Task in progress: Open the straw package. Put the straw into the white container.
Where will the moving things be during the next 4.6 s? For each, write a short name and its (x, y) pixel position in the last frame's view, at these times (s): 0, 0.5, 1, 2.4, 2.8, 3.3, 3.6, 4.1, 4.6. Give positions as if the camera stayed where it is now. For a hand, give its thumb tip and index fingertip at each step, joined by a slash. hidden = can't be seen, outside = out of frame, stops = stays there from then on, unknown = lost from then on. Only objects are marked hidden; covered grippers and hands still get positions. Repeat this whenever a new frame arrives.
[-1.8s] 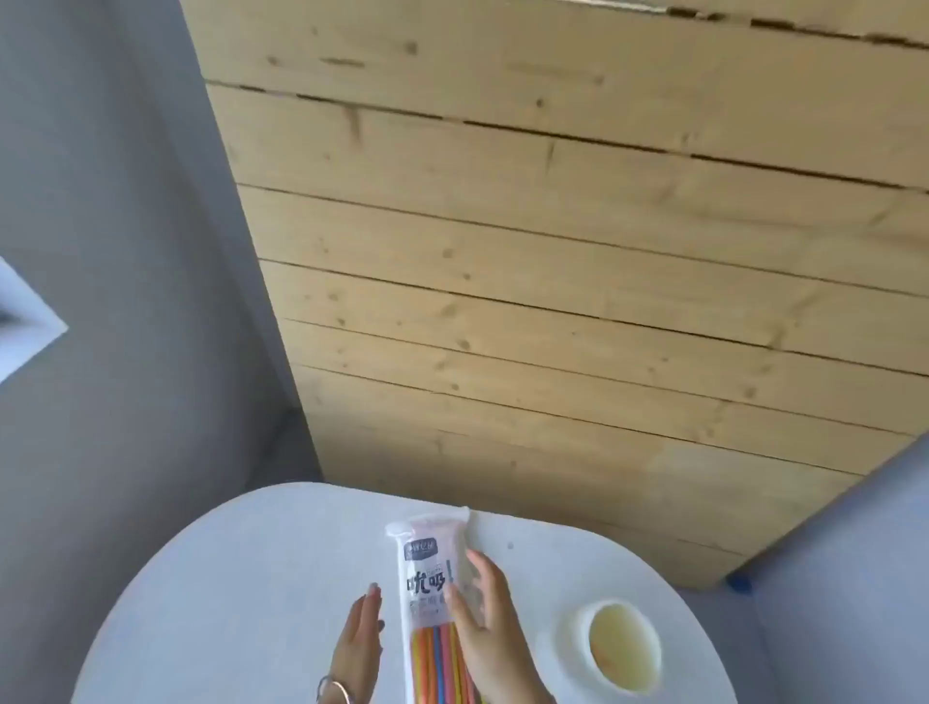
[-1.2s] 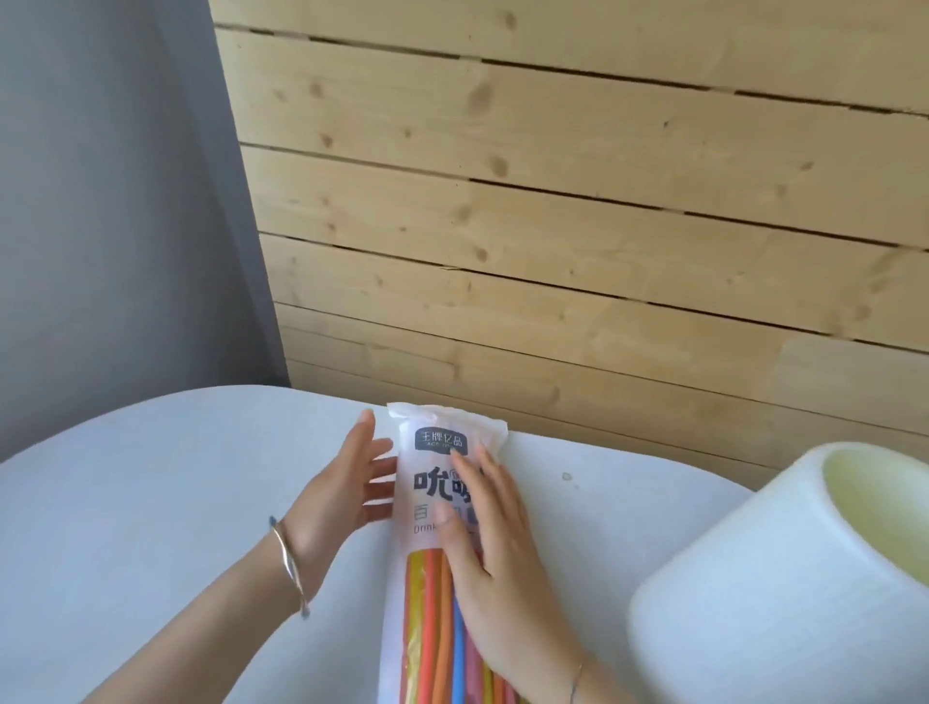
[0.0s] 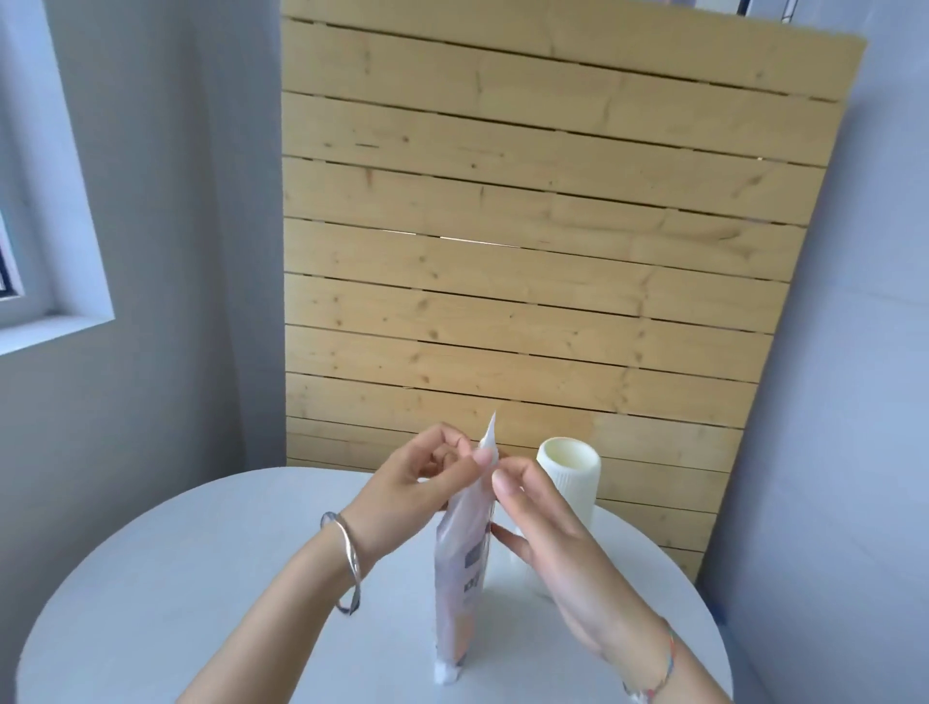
plastic straw package: (464, 552) (457, 597) (446, 590) (391, 470) (395, 414) (379, 501) (379, 508) (362, 510) (361, 506)
bunch of mostly orange straws with blue: hidden hidden hidden hidden hidden (518, 511) (505, 477) (496, 457) (528, 440)
left hand: (490, 451)/(476, 466) (479, 479)/(468, 517) (460, 473)/(446, 521) (434, 434)/(458, 440) (504, 473)/(468, 444) (439, 465)/(462, 469) (428, 458)/(456, 462) (423, 461)/(447, 456) (429, 455)/(453, 453)
right hand: (491, 478)/(467, 489) (460, 510)/(474, 542) (464, 513)/(450, 538) (504, 442)/(491, 429) (534, 498)/(495, 478) (527, 467)/(524, 481) (501, 441)/(511, 451) (488, 436)/(500, 436) (505, 415)/(508, 432)

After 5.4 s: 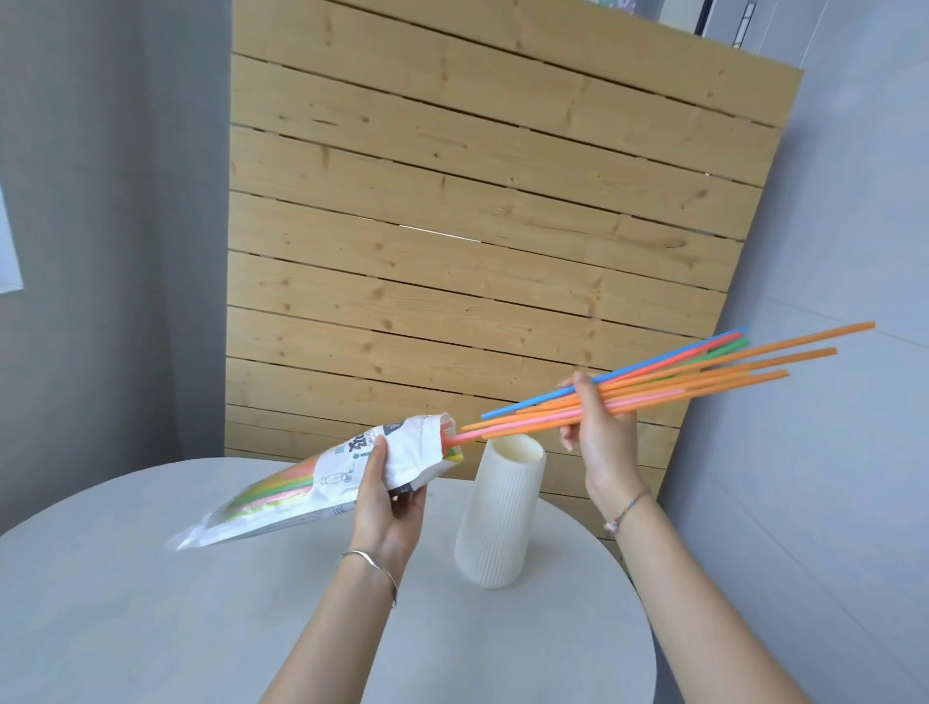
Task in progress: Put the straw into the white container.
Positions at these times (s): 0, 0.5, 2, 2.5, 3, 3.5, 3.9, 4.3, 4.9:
plastic straw package: (322, 483) (327, 477) (332, 463) (316, 453) (350, 419) (317, 471) (317, 481) (306, 480) (326, 482)
bunch of mostly orange straws with blue: (646, 385) (698, 351) (518, 437) stops
bunch of yellow, green and red straws: hidden hidden hidden hidden hidden (473, 470) (468, 460) (498, 452) (584, 440)
left hand: (389, 434)/(409, 432) (395, 436)/(407, 437) (418, 447)/(424, 445) (380, 436)/(403, 432) (428, 451)/(423, 436) (376, 443)/(398, 440) (377, 446)/(393, 442) (360, 446)/(371, 438) (386, 450)/(398, 445)
right hand: (575, 376)/(561, 391) (628, 346)/(616, 363) (454, 457)/(458, 462) (454, 472)/(465, 477) (504, 481)/(466, 465) (483, 443)/(478, 462) (473, 429)/(474, 439) (527, 414)/(515, 430) (543, 407)/(531, 421)

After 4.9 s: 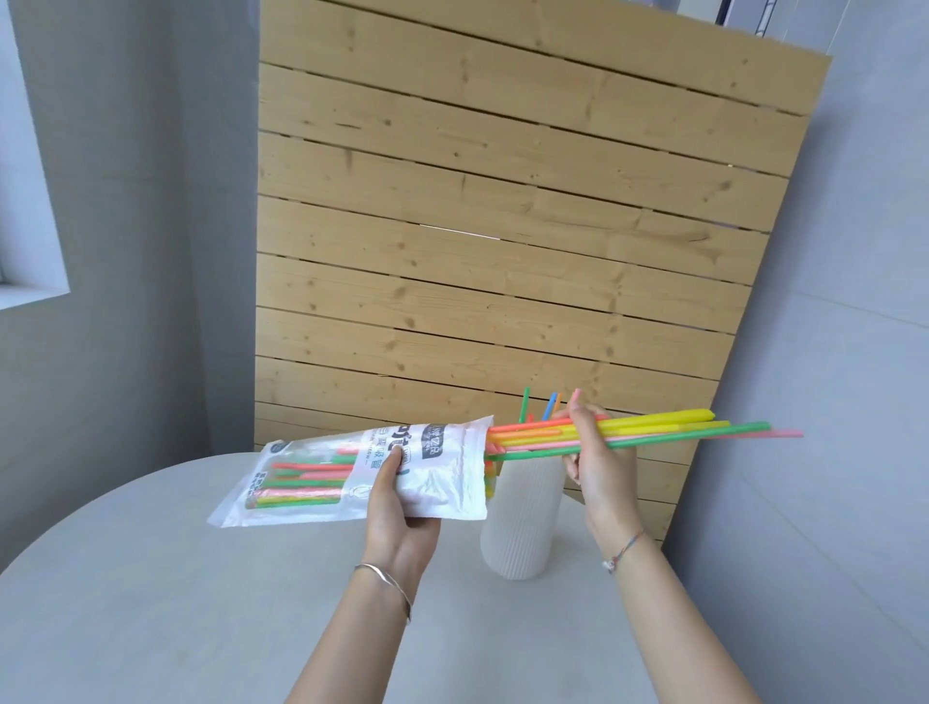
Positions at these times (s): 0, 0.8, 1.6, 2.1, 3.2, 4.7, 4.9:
bunch of yellow, green and red straws: (610, 433) (757, 372) (580, 378) (554, 439) (554, 439) hidden hidden
bunch of green, pink and orange straws: hidden hidden hidden hidden (519, 481) (659, 410) (684, 367)
right hand: (569, 400)/(557, 414) (709, 347)/(694, 371) (551, 361)/(563, 380) (566, 365)/(563, 379) (539, 462)/(527, 476) (603, 396)/(588, 415) (622, 367)/(601, 384)

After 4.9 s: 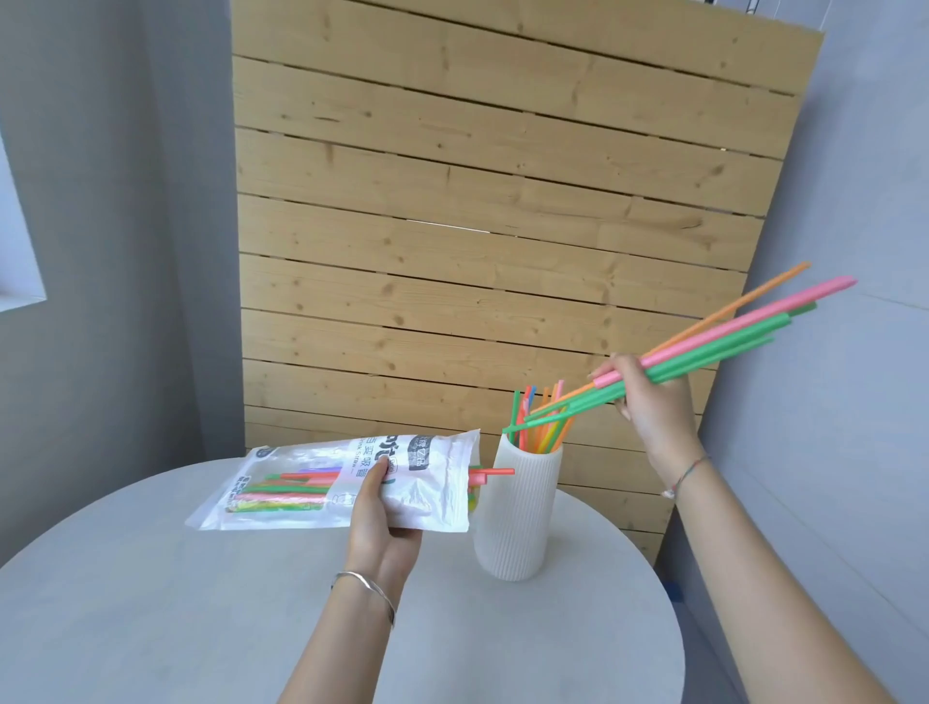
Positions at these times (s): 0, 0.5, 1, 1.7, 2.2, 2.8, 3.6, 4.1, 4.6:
plastic straw package: (344, 482) (355, 483) (350, 482) (336, 481) (333, 460) (350, 498) (331, 499) stops
bunch of green, pink and orange straws: (675, 359) (615, 353) (551, 426) (544, 436) (544, 436) (544, 436) hidden hidden hidden
bunch of pink, red and green straws: hidden hidden hidden hidden (503, 502) (518, 497) (633, 427) (632, 358) (607, 345)
left hand: (401, 455)/(405, 456) (411, 454)/(413, 457) (407, 454)/(407, 458) (396, 451)/(396, 457) (406, 451)/(404, 447) (415, 471)/(416, 472) (387, 462)/(386, 467) stops
right hand: (612, 360)/(590, 379) (569, 363)/(558, 392) (525, 375)/(540, 387) (538, 394)/(523, 393) (483, 483)/(477, 491) (543, 474)/(527, 499) (599, 405)/(576, 427) (605, 348)/(583, 380) (587, 338)/(569, 373)

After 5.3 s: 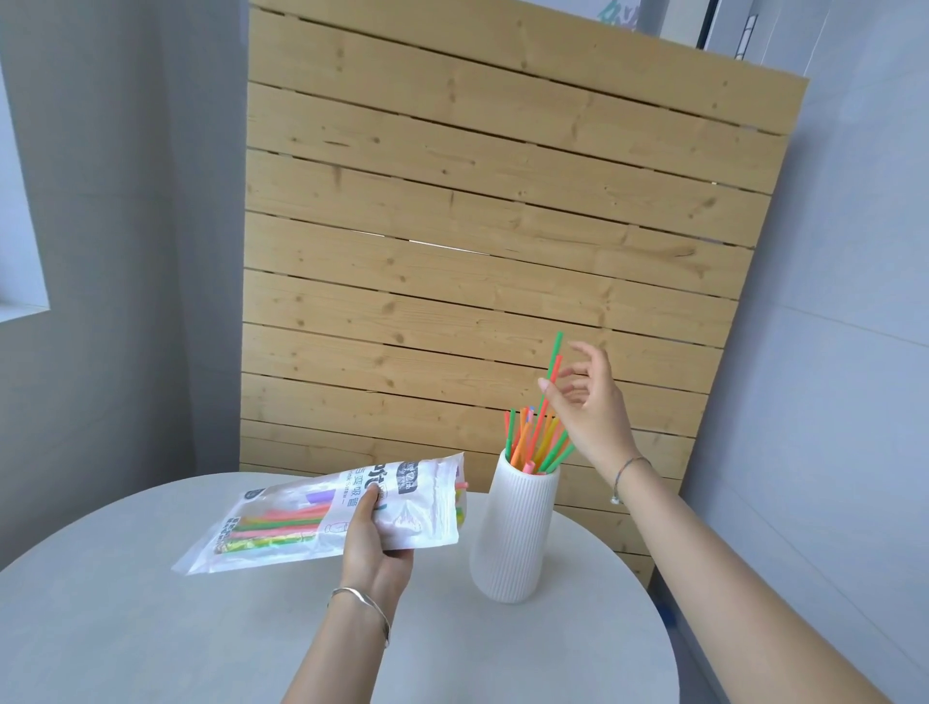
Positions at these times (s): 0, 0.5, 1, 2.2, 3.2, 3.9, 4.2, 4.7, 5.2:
plastic straw package: (332, 514) (332, 516) (323, 493) (305, 506) (338, 511) (342, 515) stops
bunch of pink, red and green straws: (541, 424) (529, 455) hidden hidden hidden hidden hidden hidden hidden
bunch of purple, pink and other straws: hidden hidden hidden (464, 510) (599, 494) (658, 399) (663, 367) (609, 354) (562, 399)
left hand: (390, 479)/(394, 481) (391, 480)/(393, 482) (389, 473)/(390, 478) (368, 478)/(372, 475) (401, 485)/(406, 481) stops
right hand: (540, 381)/(564, 345) (524, 395)/(513, 384) (485, 483)/(479, 466) (572, 482)/(560, 501) (559, 462)/(540, 477) (592, 395)/(578, 416) (598, 365)/(582, 391) (551, 377)/(547, 404) (531, 388)/(528, 416)

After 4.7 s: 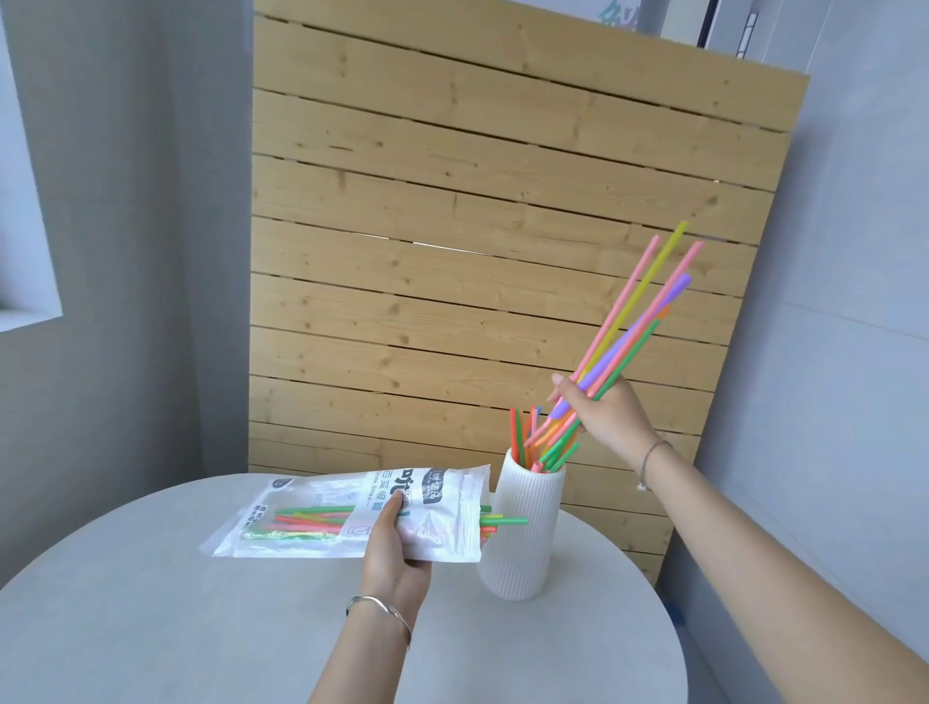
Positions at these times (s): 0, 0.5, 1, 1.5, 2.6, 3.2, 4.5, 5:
plastic straw package: (356, 515) (356, 513) (355, 516) (356, 518) (356, 519) (351, 517) (331, 520) (342, 522)
bunch of purple, pink and other straws: (613, 353) (567, 398) (573, 392) (570, 379) (557, 403) (536, 458) stops
bunch of green, pink and yellow straws: hidden hidden hidden hidden hidden hidden (478, 528) (512, 525)
left hand: (415, 490)/(417, 483) (413, 488)/(416, 482) (413, 492)/(415, 485) (417, 493)/(416, 486) (416, 495)/(415, 487) (414, 491)/(414, 486) (391, 498)/(393, 497) (400, 497)/(403, 500)
right hand: (555, 375)/(551, 403) (536, 386)/(533, 415) (554, 370)/(531, 388) (541, 370)/(524, 377) (549, 359)/(552, 345) (539, 399)/(543, 361) (526, 505)/(524, 521) (568, 494)/(551, 509)

